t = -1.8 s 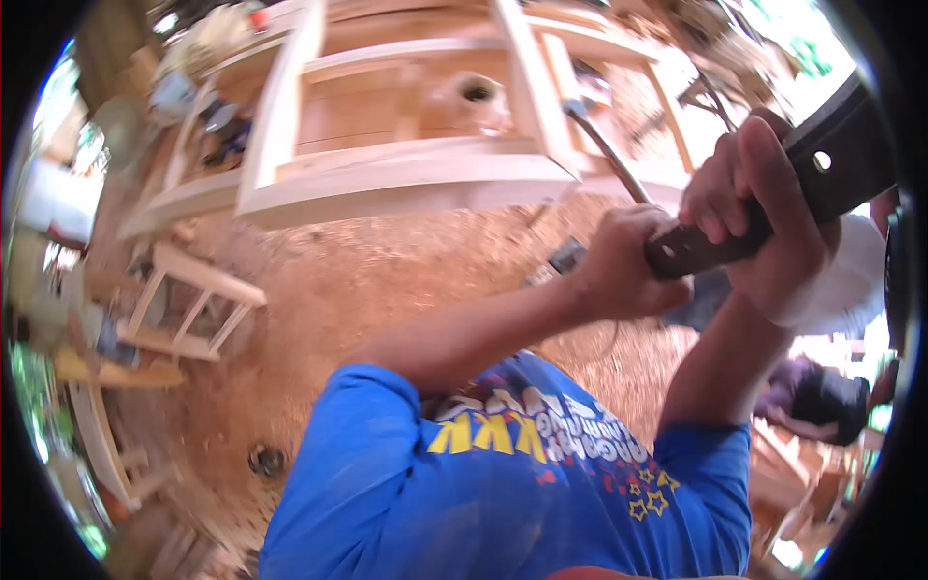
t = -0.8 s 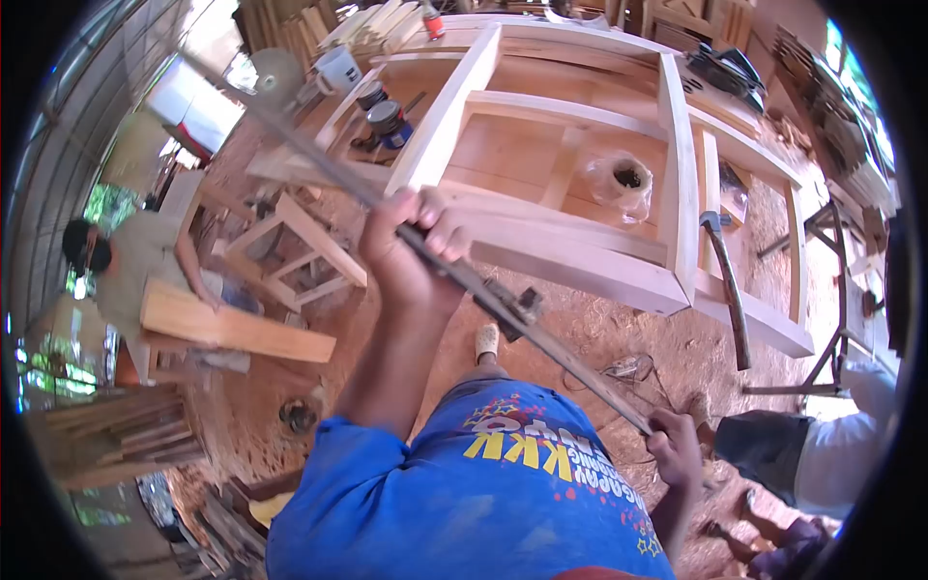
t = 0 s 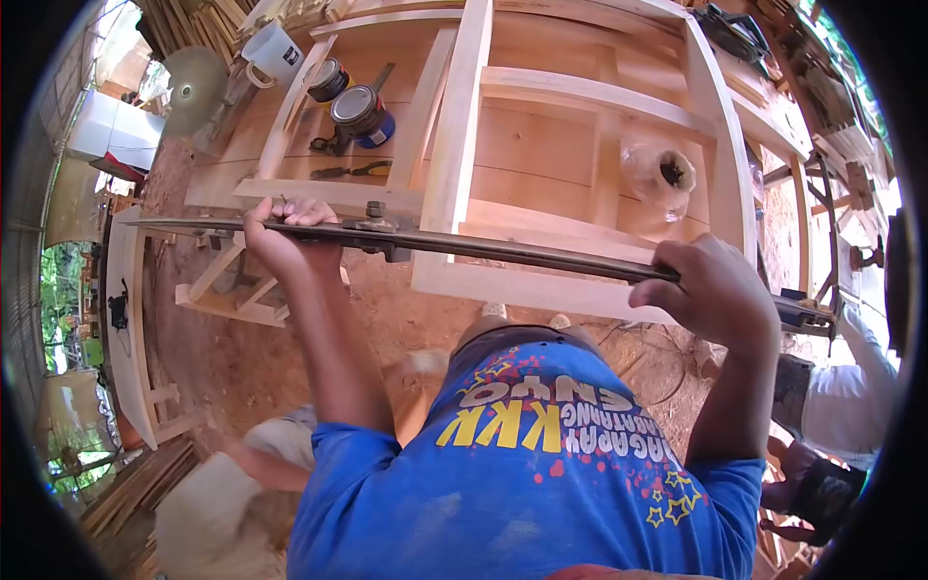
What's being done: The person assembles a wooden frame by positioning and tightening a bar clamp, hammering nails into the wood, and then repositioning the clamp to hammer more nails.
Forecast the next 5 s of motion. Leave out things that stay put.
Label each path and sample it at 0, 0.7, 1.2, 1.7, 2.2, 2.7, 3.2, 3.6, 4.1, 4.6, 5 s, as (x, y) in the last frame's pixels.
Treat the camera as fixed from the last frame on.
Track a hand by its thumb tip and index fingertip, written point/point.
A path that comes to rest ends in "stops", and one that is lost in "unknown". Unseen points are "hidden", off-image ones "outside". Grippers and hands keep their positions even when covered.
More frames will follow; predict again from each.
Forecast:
long steel bar clamp: (486, 249) (564, 243) (597, 244) (667, 254) (658, 257) (683, 260) (686, 260) (675, 259) (681, 260) (681, 261) (720, 264)
left hand: (263, 196)/(276, 214) (306, 186)/(314, 198) (311, 185)/(333, 196) (639, 269)/(633, 234) (742, 288)/(725, 268) (751, 292)/(730, 271) (739, 285)/(726, 273) (741, 285)/(728, 271) (741, 285)/(727, 275) (745, 285)/(729, 274) (744, 294)/(733, 272)
right hand: (627, 301)/(673, 286) (611, 256)/(636, 253) (659, 226)/(671, 236) (708, 231)/(711, 232) (796, 315)/(796, 312) (804, 324)/(803, 321) (829, 305)/(810, 290) (816, 258)/(803, 279) (809, 281)/(816, 264) (803, 281)/(799, 269) (802, 296)/(802, 274)

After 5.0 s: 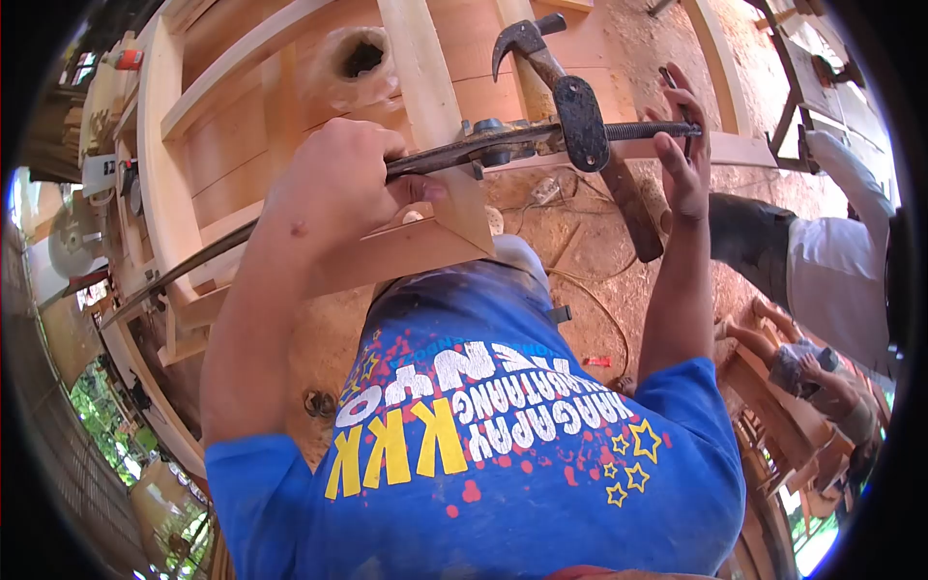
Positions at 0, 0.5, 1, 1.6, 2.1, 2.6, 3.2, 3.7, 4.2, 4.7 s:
long steel bar clamp: (297, 207) (297, 210) (306, 204) (285, 215) (355, 208) (307, 210) (306, 205) (303, 204) (305, 215) (296, 211)
left hand: (435, 197)/(393, 173) (430, 192)/(396, 177) (432, 195)/(395, 176) (436, 200)/(399, 183) (439, 200)/(383, 195) (460, 202)/(394, 187) (439, 192)/(402, 180) (427, 191)/(398, 176) (403, 183)/(383, 174) (418, 187)/(394, 174)
right hand: (666, 135)/(667, 90) (677, 114)/(668, 91) (675, 137)/(664, 178) (711, 131)/(685, 132) (696, 88)/(674, 105) (695, 84)/(682, 92) (707, 53)/(692, 63) (681, 58)/(688, 63) (665, 103)/(670, 103) (681, 85)/(656, 74)

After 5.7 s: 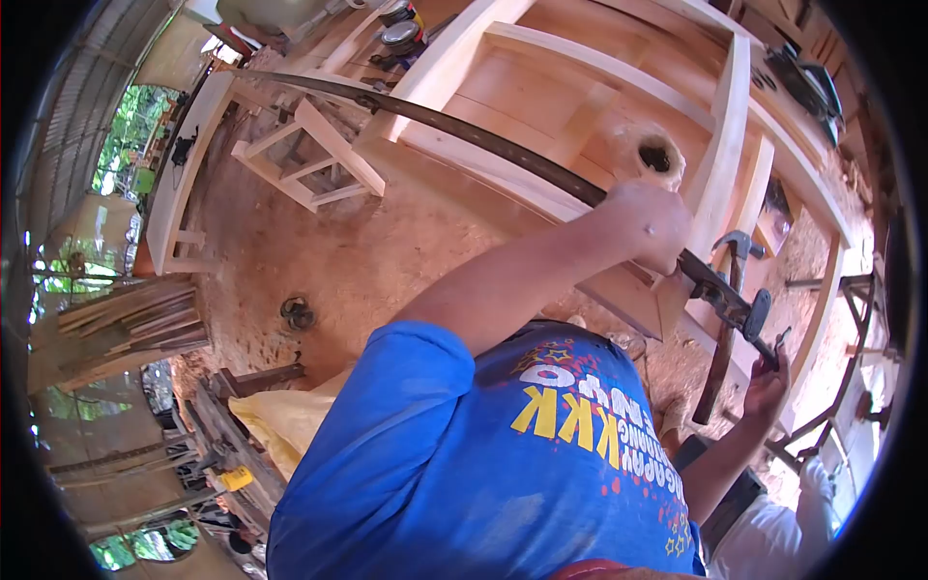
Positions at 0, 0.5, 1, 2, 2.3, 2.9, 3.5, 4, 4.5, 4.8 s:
long steel bar clamp: (544, 168) (536, 147) (544, 184) (527, 194) (531, 197) (562, 199) (550, 193) (551, 192) (550, 146) (550, 146)
left hand: (659, 269)/(655, 243) (656, 274)/(657, 247) (667, 270)/(659, 254) (676, 277)/(661, 251) (679, 279)/(663, 250) (765, 315)/(755, 275) (762, 310)/(752, 311) (766, 315)/(760, 311) (767, 403)/(760, 425) (668, 419)/(659, 432)
right hand: (784, 352)/(778, 340) (786, 340)/(781, 354) (770, 379)/(775, 367) (784, 383)/(770, 407) (778, 402)/(762, 429) (817, 389)/(798, 401) (831, 361)/(822, 365) (821, 295)/(820, 306) unknown

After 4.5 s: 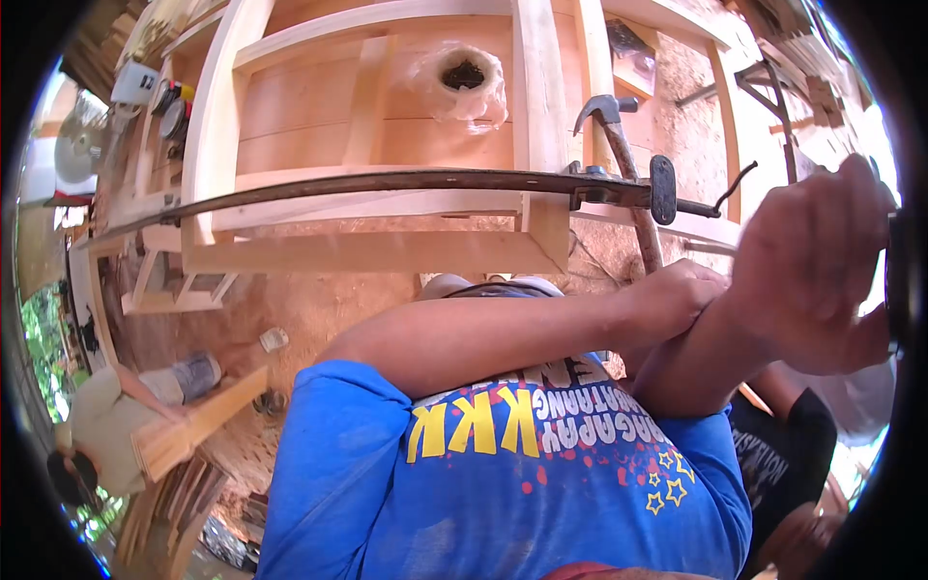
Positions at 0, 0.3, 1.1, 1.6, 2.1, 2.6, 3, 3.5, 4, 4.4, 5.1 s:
claw hammer with wooden handle: (632, 181) (632, 181) (632, 181) (632, 181) (632, 181) (643, 208) (619, 182) (623, 238) (593, 323) (636, 324) (616, 327)
small metal nail: hidden hidden hidden hidden hidden (389, 264) (604, 277) (579, 261) (587, 244) (588, 242) (587, 266)
left hand: (722, 291)/(725, 313) (606, 375)/(606, 385) (316, 264)/(325, 255) (306, 269)/(313, 259) (312, 269)/(307, 249) (371, 267)/(387, 252) (614, 273)/(617, 258) (589, 254)/(579, 243) (584, 254)/(573, 243) (587, 252)/(575, 243) (598, 236)/(592, 218)

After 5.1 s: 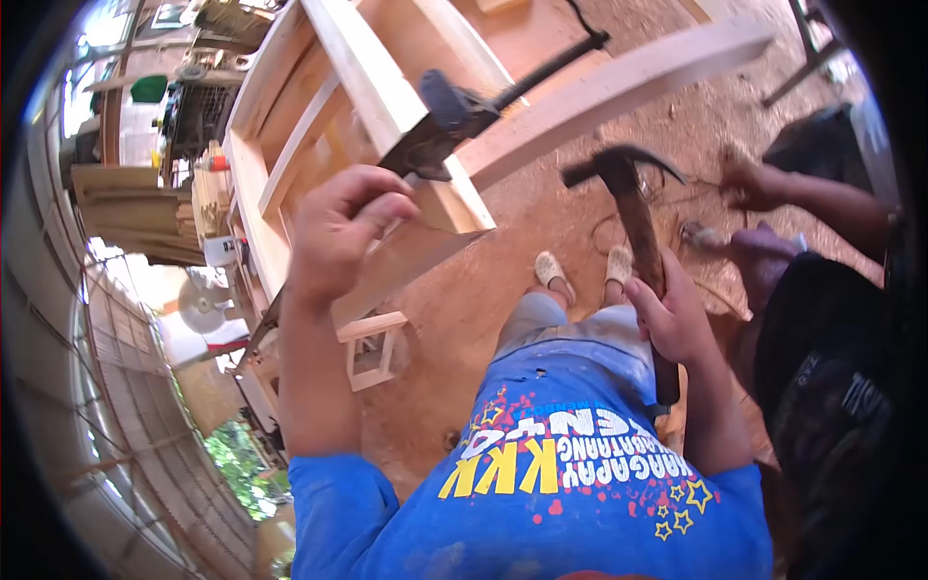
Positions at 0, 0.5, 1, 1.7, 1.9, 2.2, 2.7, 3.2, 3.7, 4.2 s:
claw hammer with wooden handle: (642, 246) (639, 293) (614, 358) (605, 360) (612, 366) (624, 353) (639, 324) (654, 289) (616, 253) (620, 253)
small metal nail: hidden hidden hidden hidden hidden hidden hidden (436, 216) (475, 187) (475, 192)
left hand: (393, 199)/(395, 185) (330, 147)/(337, 127) (369, 127)/(373, 123) (335, 107)/(334, 113) (319, 102)/(322, 107) (305, 110)/(312, 91) (288, 146)/(298, 131) (446, 205)/(443, 192) (467, 205)/(463, 196) (471, 206)/(464, 201)
right hand: (630, 284)/(638, 277) (637, 319)/(650, 314) (594, 379)/(609, 387) (583, 370)/(591, 376) (594, 369)/(595, 379) (608, 360)/(618, 369) (649, 333)/(657, 340) (643, 287)/(649, 296) (605, 305)/(611, 290) (603, 301)/(604, 293)

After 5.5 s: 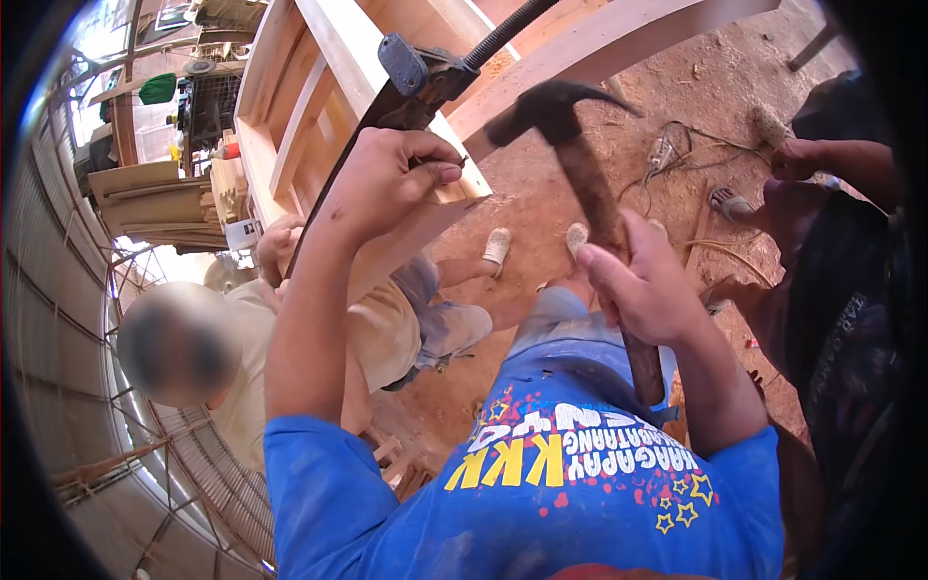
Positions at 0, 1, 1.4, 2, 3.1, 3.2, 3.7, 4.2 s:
claw hammer with wooden handle: (597, 210) (623, 207) (758, 215) (563, 237) (751, 219) (740, 227) (664, 217) (529, 238)
left hand: (449, 172)/(450, 162) (416, 237)/(379, 211) (434, 233)/(398, 200) (439, 222)/(398, 194) (436, 237)/(395, 200) (435, 233)/(393, 196) stops
right hand: (591, 242)/(594, 239) (617, 231)/(622, 250) (771, 179)/(744, 195) (577, 258)/(588, 251) (746, 185)/(742, 190) (713, 189)/(709, 191) (601, 228)/(603, 243) (547, 262)/(555, 256)

